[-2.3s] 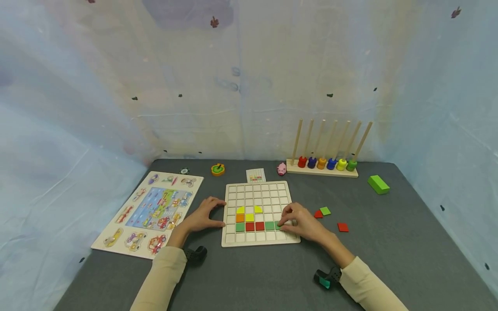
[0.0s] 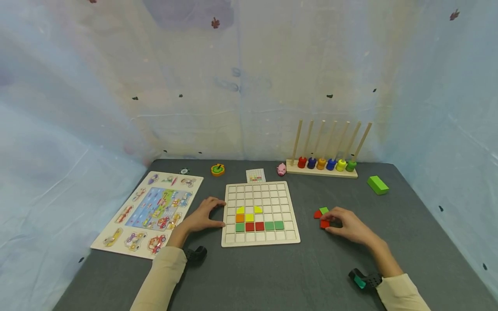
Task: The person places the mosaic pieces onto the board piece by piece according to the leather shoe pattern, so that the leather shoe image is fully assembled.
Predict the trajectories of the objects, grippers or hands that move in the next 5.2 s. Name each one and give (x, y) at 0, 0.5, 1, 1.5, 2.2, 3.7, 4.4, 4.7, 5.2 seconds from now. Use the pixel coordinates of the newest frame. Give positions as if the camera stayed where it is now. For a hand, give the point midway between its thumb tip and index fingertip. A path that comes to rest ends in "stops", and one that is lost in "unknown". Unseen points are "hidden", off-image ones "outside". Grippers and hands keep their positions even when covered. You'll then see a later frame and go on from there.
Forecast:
light green square mosaic tile: (324, 210) (325, 211) (303, 205) (264, 213) (259, 217) stops
red square mosaic tile: (324, 225) (322, 226) (322, 226) (322, 226) (322, 226) (322, 226) (281, 217) (271, 217) (268, 217)
right hand: (322, 226) (321, 212) (299, 206) (260, 214) (256, 221) (318, 228) (278, 219) (268, 219) (266, 220)

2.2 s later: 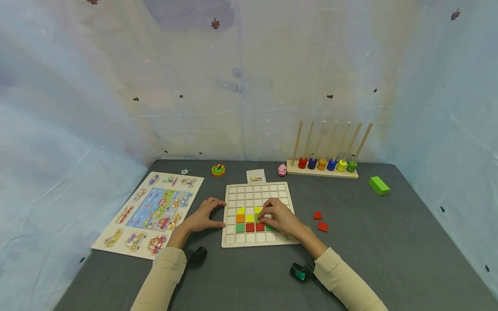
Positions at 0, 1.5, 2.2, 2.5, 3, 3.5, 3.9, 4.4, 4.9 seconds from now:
red square mosaic tile: (322, 226) (322, 227) (282, 218) (271, 217) stops
red triangular mosaic tile: (317, 216) (317, 216) (317, 216) (317, 216) (317, 216) (317, 216) (318, 215) (318, 215) (313, 206)
right hand: (256, 222) (318, 228) (279, 220) (268, 220) (266, 220) (288, 210) (307, 212) (314, 216) (305, 210)

